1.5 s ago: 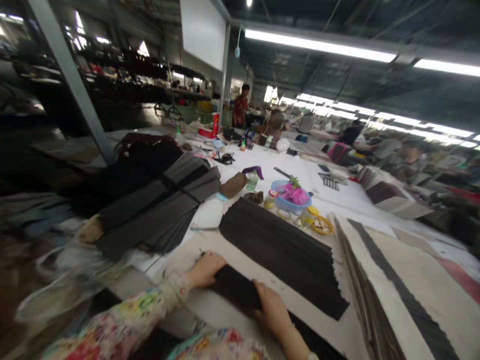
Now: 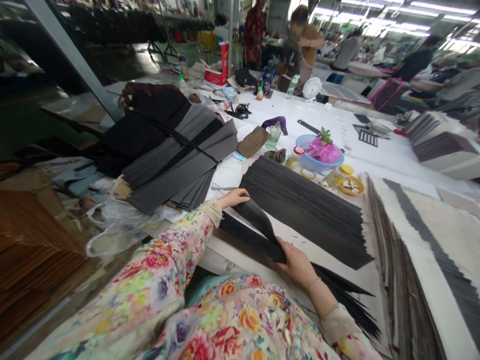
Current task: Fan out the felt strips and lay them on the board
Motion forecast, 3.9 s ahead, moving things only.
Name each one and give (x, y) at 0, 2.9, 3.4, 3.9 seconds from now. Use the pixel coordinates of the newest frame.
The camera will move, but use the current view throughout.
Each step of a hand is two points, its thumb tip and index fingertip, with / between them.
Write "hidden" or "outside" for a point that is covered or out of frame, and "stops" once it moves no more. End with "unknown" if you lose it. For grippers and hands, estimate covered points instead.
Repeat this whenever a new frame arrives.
bunch of dark gray felt strips: (289, 260) (268, 234) (260, 230) (292, 250)
left hand: (249, 199)/(249, 198) (254, 228)/(260, 225) (254, 231)/(242, 213) (248, 222)/(235, 208)

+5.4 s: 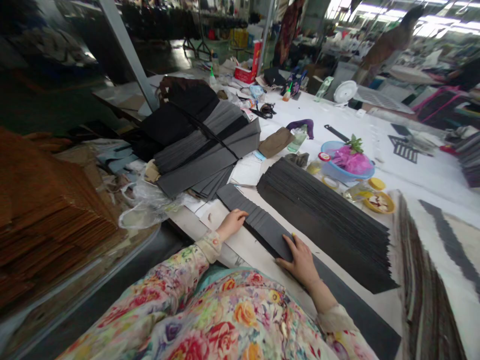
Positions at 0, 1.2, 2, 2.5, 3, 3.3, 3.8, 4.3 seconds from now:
bunch of dark gray felt strips: (289, 250) (290, 247) (291, 246) (290, 248) (289, 245) (289, 245) (292, 251) (282, 241)
left hand: (243, 218)/(249, 216) (247, 220)/(249, 222) (258, 226)/(255, 218) (245, 220)/(247, 215) (243, 219)/(246, 215) (242, 219)/(245, 214) (249, 221)/(253, 219) (248, 217)/(246, 214)

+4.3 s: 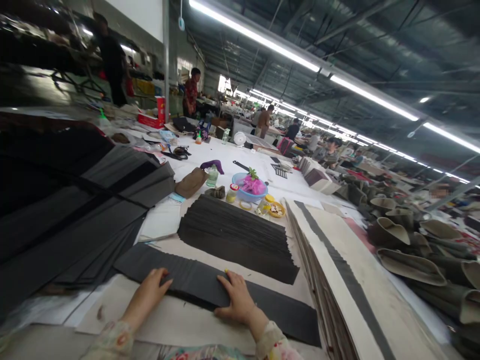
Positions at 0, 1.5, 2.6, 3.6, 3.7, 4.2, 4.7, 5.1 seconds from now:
bunch of dark gray felt strips: (214, 287) (219, 290) (216, 291) (216, 291) (216, 289) (214, 294) (211, 297) (214, 293)
left hand: (169, 279)/(167, 277) (143, 284)/(145, 276) (138, 286)/(150, 279) (142, 289)/(145, 282) (144, 286)/(145, 283) (147, 281)/(147, 280) (156, 266)/(155, 261) (145, 279)/(148, 272)
right hand: (216, 320)/(219, 278) (218, 311)/(219, 280) stops

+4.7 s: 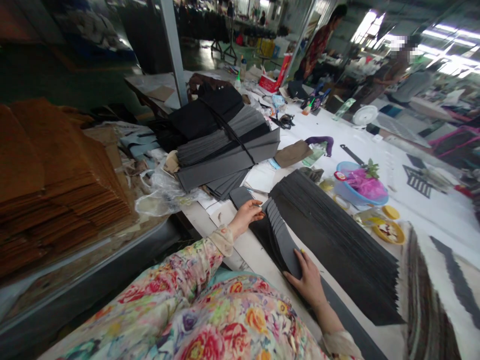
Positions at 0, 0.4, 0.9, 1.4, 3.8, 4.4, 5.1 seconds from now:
bunch of dark gray felt strips: (291, 260) (292, 259) (291, 257) (301, 263) outside outside outside
left hand: (261, 209)/(261, 205) (247, 212)/(249, 208) (243, 211)/(243, 210) (255, 212)/(248, 216) outside outside outside

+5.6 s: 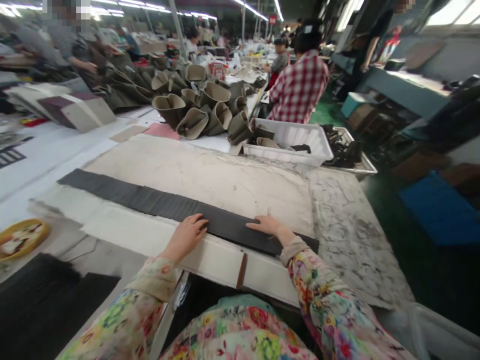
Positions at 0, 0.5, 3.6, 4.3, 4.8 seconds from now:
stack of dark gray felt strips: (79, 305) (79, 305) outside outside outside
right hand: (249, 226)/(255, 225) (289, 246)/(293, 241) outside outside outside

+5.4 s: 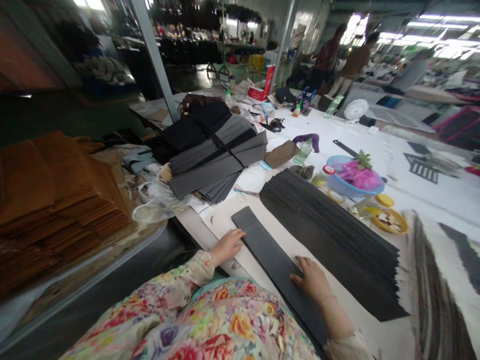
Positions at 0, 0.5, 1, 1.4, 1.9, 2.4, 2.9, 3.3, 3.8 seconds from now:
stack of dark gray felt strips: (283, 272) (290, 274) (286, 271) (286, 272) (288, 274) (286, 273) (279, 264) stops
left hand: (241, 246)/(249, 237) (244, 236)/(247, 229) (244, 226)/(243, 224) (246, 226)/(245, 226) (247, 221)/(244, 222) (243, 216)/(240, 218) (239, 211)/(240, 211) (245, 216)/(245, 216) (240, 215)/(241, 218)
right hand: (292, 273)/(295, 262) (264, 265)/(272, 244) (264, 264)/(270, 242) (265, 265)/(271, 245) (264, 266)/(271, 245) (260, 259)/(266, 239) (265, 248)/(268, 238) (265, 248)/(271, 235) (265, 242)/(269, 238)

